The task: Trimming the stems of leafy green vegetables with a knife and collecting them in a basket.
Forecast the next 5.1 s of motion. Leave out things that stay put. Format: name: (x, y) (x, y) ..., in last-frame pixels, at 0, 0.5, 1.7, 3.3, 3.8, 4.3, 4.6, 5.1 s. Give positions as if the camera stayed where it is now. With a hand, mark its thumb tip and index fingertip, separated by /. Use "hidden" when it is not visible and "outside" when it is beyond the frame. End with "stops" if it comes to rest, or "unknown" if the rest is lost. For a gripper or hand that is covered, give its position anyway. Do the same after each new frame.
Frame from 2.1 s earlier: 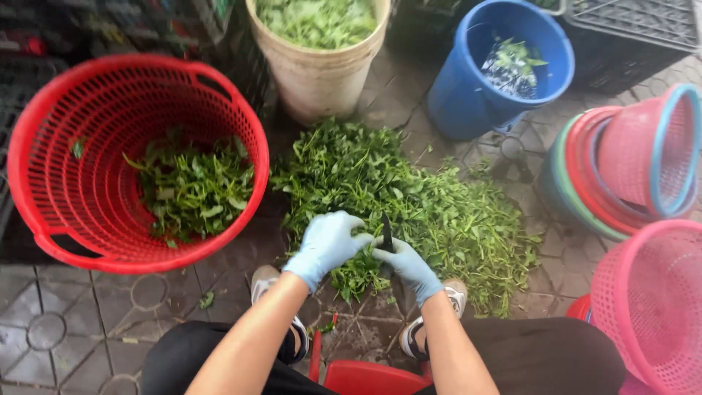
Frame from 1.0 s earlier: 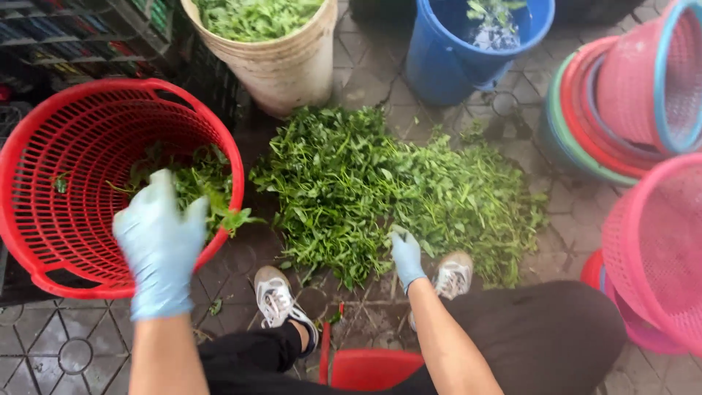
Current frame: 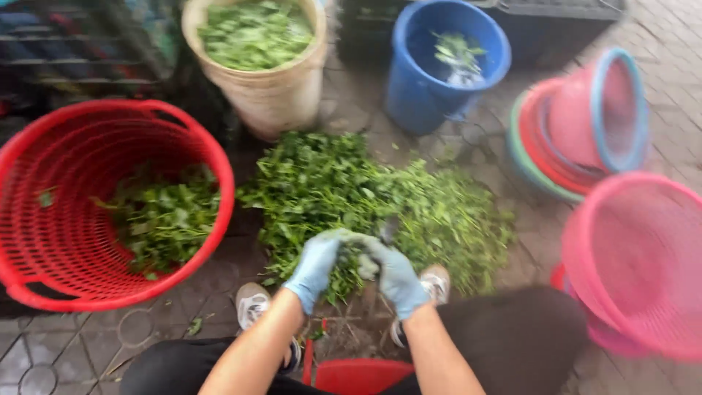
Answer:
knife with dark blade and wooden handle: (385, 250) hidden (355, 246) hidden hidden hidden (382, 231) (365, 241)
left hand: (344, 233)/(345, 231) (344, 248)/(339, 251) (276, 236)/(271, 214) (229, 285)/(241, 277) unknown
right hand: (366, 237)/(351, 234) (348, 240)/(348, 233) (336, 249)/(337, 246) (224, 307)/(207, 280) unknown

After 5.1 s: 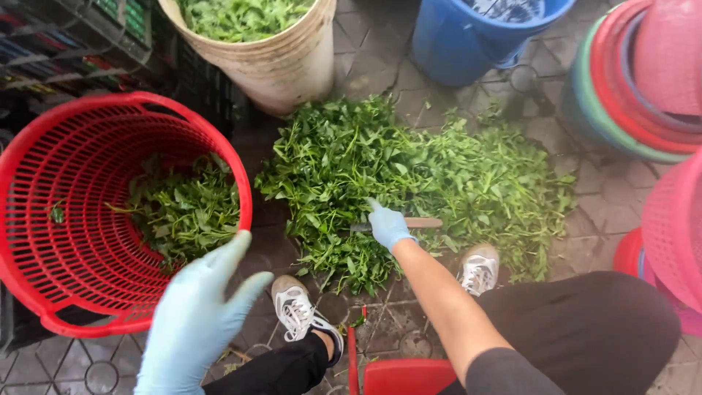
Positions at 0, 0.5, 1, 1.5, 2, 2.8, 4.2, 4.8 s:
knife with dark blade and wooden handle: (395, 225) (409, 261) (415, 267) (420, 271) (379, 246) hidden (386, 242) (407, 269)
left hand: (263, 276)/(242, 235) (368, 243)/(366, 232) (382, 236)/(383, 232) (342, 241)/(344, 239) (244, 238)/(219, 210) (357, 233)/(354, 231) (346, 245)/(337, 243) (334, 249)/(333, 255)
right hand: (383, 226)/(375, 223) (386, 242)/(377, 240) (402, 237)/(395, 221) (406, 230)/(410, 229) (352, 245)/(356, 239) (399, 232)/(384, 232) (360, 240)/(363, 236) (414, 209)/(403, 216)

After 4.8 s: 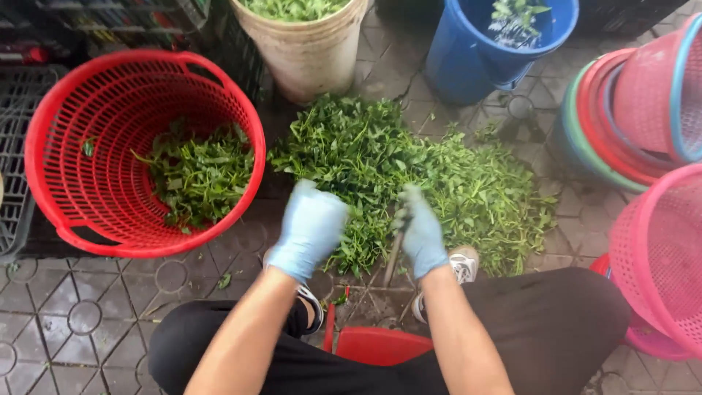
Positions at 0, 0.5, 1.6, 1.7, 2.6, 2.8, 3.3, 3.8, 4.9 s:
knife with dark blade and wooden handle: (397, 241) (368, 283) hidden hidden (389, 245) (392, 243) (404, 235) (421, 224) (416, 265)
leafy green sprig: hidden hidden hidden hidden (344, 238) (318, 204) hidden hidden hidden
leafy green sprig: hidden hidden hidden hidden hidden hidden (367, 225) (377, 214) (253, 166)
left hand: (335, 212)/(334, 217) (256, 194)/(235, 172) (359, 220)/(357, 219) (360, 222)/(358, 223) (334, 240)/(331, 235) (301, 214)/(299, 209) (335, 208)/(332, 184) (349, 217)/(350, 200) (271, 189)/(243, 186)
right hand: (410, 188)/(400, 194) (357, 242)/(360, 247) (374, 214)/(375, 201) (379, 208)/(380, 200) (373, 241)/(381, 240) (368, 241)/(377, 239) (376, 225)/(379, 225) (396, 210)/(395, 207) (419, 218)/(413, 223)

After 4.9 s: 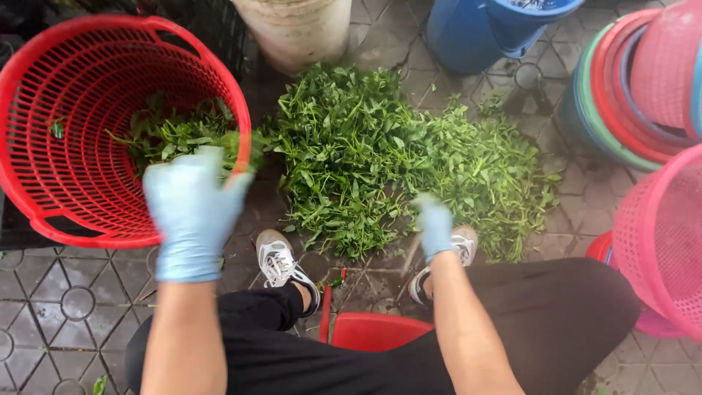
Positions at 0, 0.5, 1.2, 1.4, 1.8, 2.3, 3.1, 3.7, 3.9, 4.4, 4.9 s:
knife with dark blade and wooden handle: (415, 248) (405, 249) (394, 251) (390, 251) (395, 232) (401, 248) hidden hidden (399, 211) (419, 214) (417, 238)
left hand: (258, 175)/(226, 172) (294, 191)/(279, 171) (314, 211)/(306, 186) (321, 215)/(316, 190) (369, 218)/(357, 214) (371, 210)/(371, 215) (267, 188)/(242, 157) (305, 200)/(292, 170) (337, 198)/(334, 181) (372, 202)/(371, 200) (381, 207)/(383, 204)
right hand: (418, 199)/(412, 204) (367, 220)/(368, 222) (363, 212)/(373, 210) (361, 214)/(372, 216) (383, 194)/(391, 202) (401, 182)/(403, 183) (361, 219)/(359, 219) (368, 208)/(369, 202) (375, 198)/(379, 192) (407, 188)/(398, 185) (428, 181)/(420, 183)

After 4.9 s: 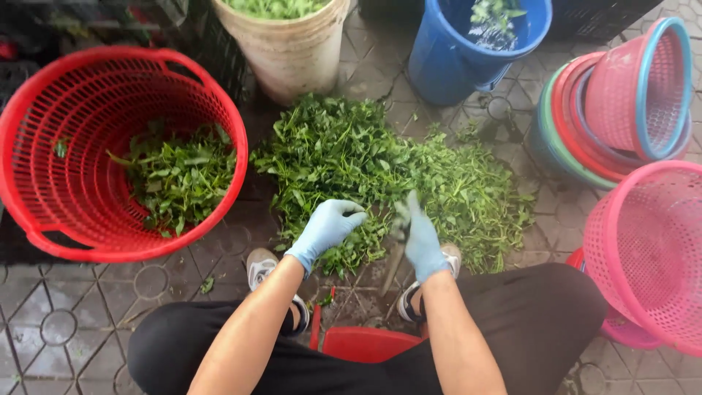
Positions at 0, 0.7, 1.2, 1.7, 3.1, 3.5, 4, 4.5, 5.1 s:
knife with dark blade and wooden handle: (398, 248) (387, 257) (360, 250) (387, 224) (365, 231) (367, 228) (381, 222) (373, 243) (349, 271)
left hand: (364, 219)/(366, 216) (179, 169)/(143, 148) (254, 183)/(245, 162) (350, 213)/(351, 211) (258, 191)/(236, 165) (284, 207)/(269, 177) (351, 214)/(351, 208) (350, 217)/(349, 215) (195, 169)/(174, 149)
right hand: (406, 193)/(400, 197) (379, 215)/(385, 214) (333, 217)/(333, 218) (379, 203)/(369, 210) (341, 224)/(333, 219) (338, 222)/(337, 219) (362, 202)/(364, 200) (378, 184)/(377, 188) (332, 233)/(335, 238)

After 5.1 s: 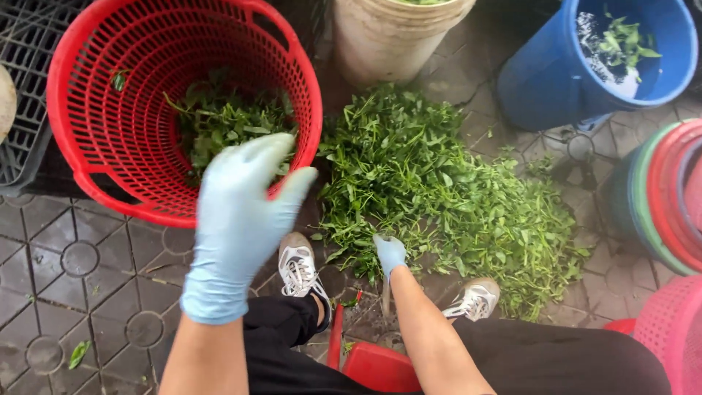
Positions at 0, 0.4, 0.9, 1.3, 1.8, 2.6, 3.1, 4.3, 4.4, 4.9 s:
knife with dark blade and wooden handle: (386, 280) (403, 281) (433, 284) (418, 274) (372, 267) (429, 280) (456, 270) hidden hidden hidden
leafy green sprig: hidden (397, 232) (419, 232) (317, 172) hidden hidden hidden hidden hidden hidden
leafy green sprig: hidden hidden hidden hidden (357, 234) (403, 223) (404, 229) hidden hidden hidden
left hand: (309, 170)/(291, 139) (395, 217)/(398, 219) (416, 232)/(411, 235) (332, 177)/(312, 167) (343, 198)/(329, 164) (393, 232)/(385, 233) (406, 253)/(403, 253) (345, 220)/(326, 184) (350, 219)/(332, 182) (373, 222)/(376, 188)
right hand: (379, 237)/(379, 241) (408, 234)/(409, 231) (438, 238)/(430, 228) (438, 229)/(425, 235) (369, 229)/(379, 236) (452, 232)/(420, 231) (500, 229)/(489, 228) (550, 234)/(568, 238) (509, 226)/(520, 223) (417, 210)/(416, 209)

